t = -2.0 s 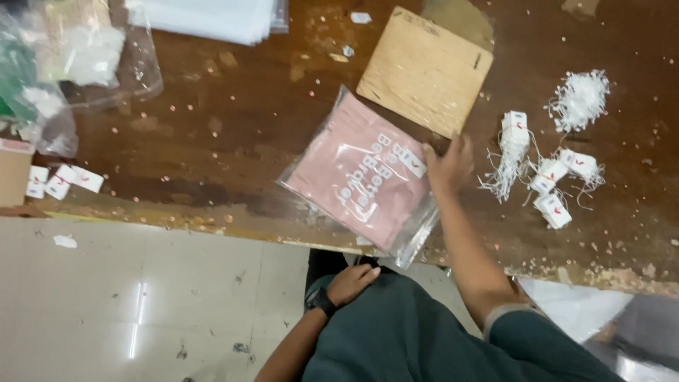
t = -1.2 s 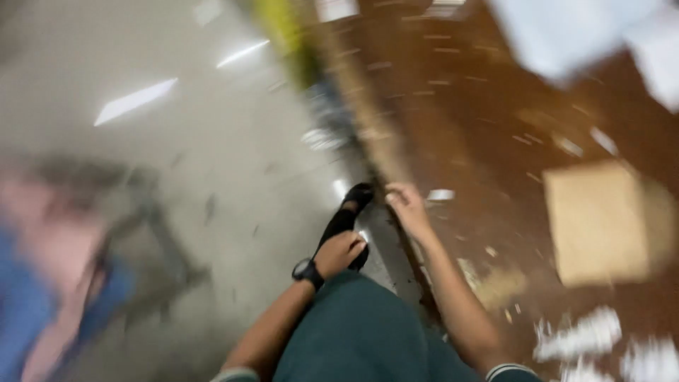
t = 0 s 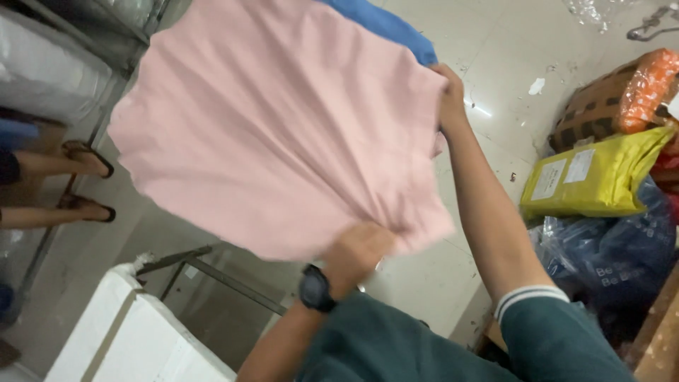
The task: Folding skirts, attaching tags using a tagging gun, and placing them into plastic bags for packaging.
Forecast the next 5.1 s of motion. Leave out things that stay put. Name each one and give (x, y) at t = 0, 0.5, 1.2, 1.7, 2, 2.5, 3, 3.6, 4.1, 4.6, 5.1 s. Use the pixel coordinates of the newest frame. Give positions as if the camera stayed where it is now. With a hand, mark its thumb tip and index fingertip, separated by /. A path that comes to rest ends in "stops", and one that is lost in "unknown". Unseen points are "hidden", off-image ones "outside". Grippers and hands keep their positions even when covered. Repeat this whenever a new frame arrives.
pink skirt: (281, 133) (490, 227) outside outside outside outside outside outside outside outside outside
left hand: (398, 244)/(395, 251) outside outside outside outside outside outside outside outside outside outside
right hand: (422, 79)/(421, 71) outside outside outside unknown

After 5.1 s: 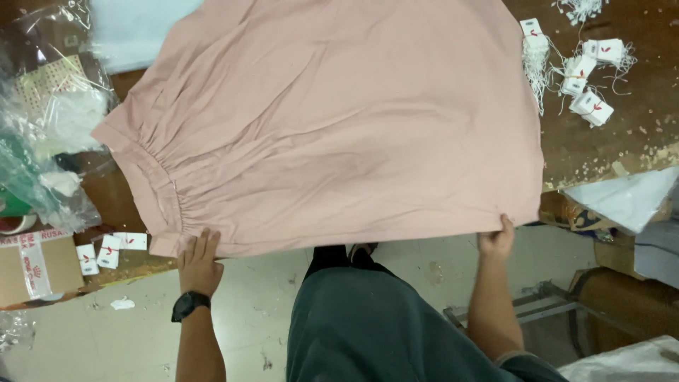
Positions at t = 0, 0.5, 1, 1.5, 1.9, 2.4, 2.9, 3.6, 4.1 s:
pink skirt: (339, 133) (330, 99) (321, 70) (322, 76) (330, 125) (317, 139) (315, 140) (371, 139) (318, 158)
left hand: (213, 265)/(216, 235) (184, 228)/(184, 223) (156, 128)/(152, 125) (142, 76)/(142, 73) (158, 136)/(157, 131) (207, 138)/(193, 121) (488, 138)/(480, 102) (504, 114)/(510, 116) (341, 197)/(334, 191)
right hand: (501, 216)/(500, 205) (521, 101)/(537, 98) outside outside (497, 141)/(491, 133) (484, 112)/(480, 104) (466, 49)/(463, 25) (472, 34)/(469, 45) (325, 98)/(327, 98)

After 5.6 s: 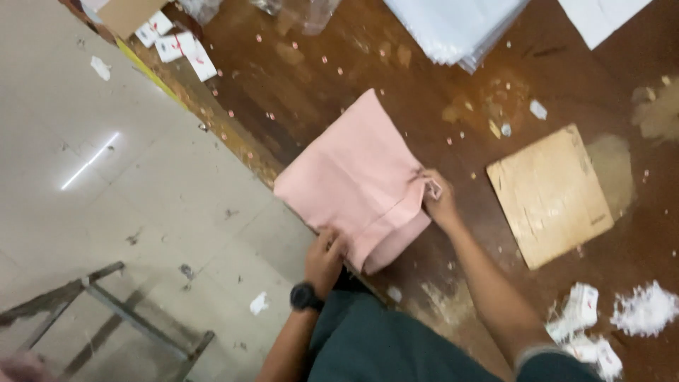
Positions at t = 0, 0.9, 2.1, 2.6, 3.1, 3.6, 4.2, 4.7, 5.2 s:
pink skirt: (355, 183) (378, 192) (402, 208) (404, 198) (412, 208) (411, 201) (404, 207) (406, 199) (406, 199)
bundle of white hang tags with strings: (578, 310) (578, 310) (578, 310) (578, 310) (578, 310) (578, 310) (570, 297) (527, 299) (505, 283)
left hand: (338, 235)/(338, 239) (403, 168)/(410, 144) (461, 295)/(478, 291) (477, 269)/(465, 266) (493, 301)/(491, 295) (494, 300)/(490, 295) (474, 300)/(475, 290) (533, 318)/(534, 282) (518, 286)/(523, 257)
right hand: (417, 178)/(418, 171) (453, 212)/(454, 206) (469, 305)/(479, 288) (475, 292)/(480, 279) (513, 339)/(521, 332) outside (564, 304)/(586, 308) (516, 313)/(547, 302) (528, 322)/(536, 304)

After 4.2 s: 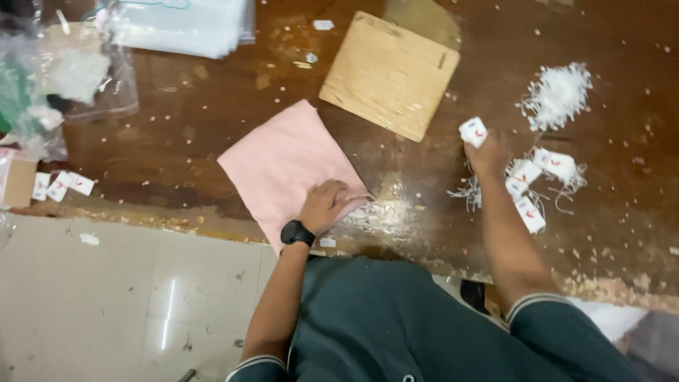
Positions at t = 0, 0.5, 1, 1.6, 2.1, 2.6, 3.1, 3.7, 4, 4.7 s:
bundle of white hang tags with strings: (474, 136) (348, 164) (313, 165) (325, 166) (331, 170) (384, 169) (481, 196) (465, 198) stops
single white hang tag with string: hidden hidden hidden hidden hidden (479, 216) (469, 227) (321, 185) (429, 216) (378, 195)
left hand: (347, 197)/(348, 188) (334, 173)/(332, 147) (303, 158)/(304, 136) (321, 154)/(330, 141) (331, 162)/(333, 140) (392, 156)/(394, 152) (464, 186)/(457, 172) (317, 183)/(322, 176) (347, 198)/(350, 189) (347, 197)/(348, 195)
right hand: (465, 145)/(487, 134) (343, 180)/(355, 153) (323, 179)/(325, 161) (325, 179)/(323, 169) (345, 178)/(342, 172) (490, 229)/(490, 226) (484, 230)/(480, 229) (404, 190)/(401, 188) (399, 182)/(400, 189) (352, 201)/(351, 201)

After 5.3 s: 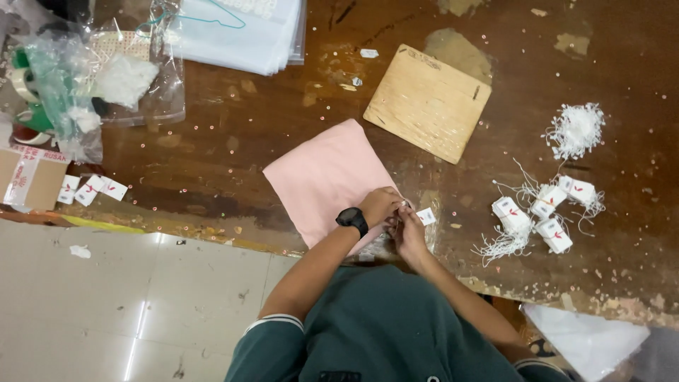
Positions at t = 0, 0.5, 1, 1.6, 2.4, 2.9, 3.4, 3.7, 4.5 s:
pink skirt: (329, 183) (332, 183) (336, 189) stops
left hand: (402, 205)/(402, 206) (406, 194)/(401, 191) (387, 190)/(377, 169) (404, 219)/(411, 199) (405, 217)/(412, 200) (411, 216)/(414, 211) (410, 217)/(411, 213) (410, 219)/(411, 215) (351, 224)/(348, 215)
right hand: (399, 208)/(398, 207) (404, 235)/(405, 223) (398, 239)/(398, 231) (417, 226)/(415, 227) (410, 219)/(410, 220) (411, 219)/(410, 219) (408, 218)/(406, 218) (408, 221)/(406, 221) (411, 236)/(410, 229)

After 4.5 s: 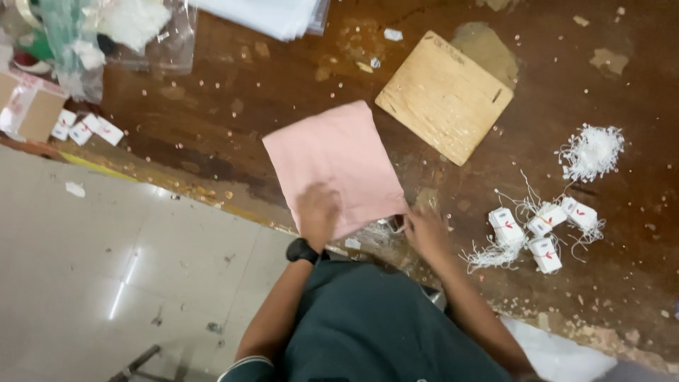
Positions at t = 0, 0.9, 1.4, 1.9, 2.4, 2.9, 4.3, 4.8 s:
pink skirt: (334, 170) (336, 129) (342, 132) stops
clear plastic bag with white lettering: hidden hidden outside outside outside (275, 61) (238, 168) (224, 170)
left hand: (338, 205)/(336, 197) (256, 49)/(250, 38) outside outside outside (288, 88)/(289, 89) (287, 152)/(276, 162) (269, 149)/(264, 163)
right hand: (396, 228)/(397, 220) (282, 53)/(290, 37) outside outside (303, 41)/(303, 37) (308, 114)/(302, 113) (298, 150)/(291, 158) (280, 156)/(273, 158)

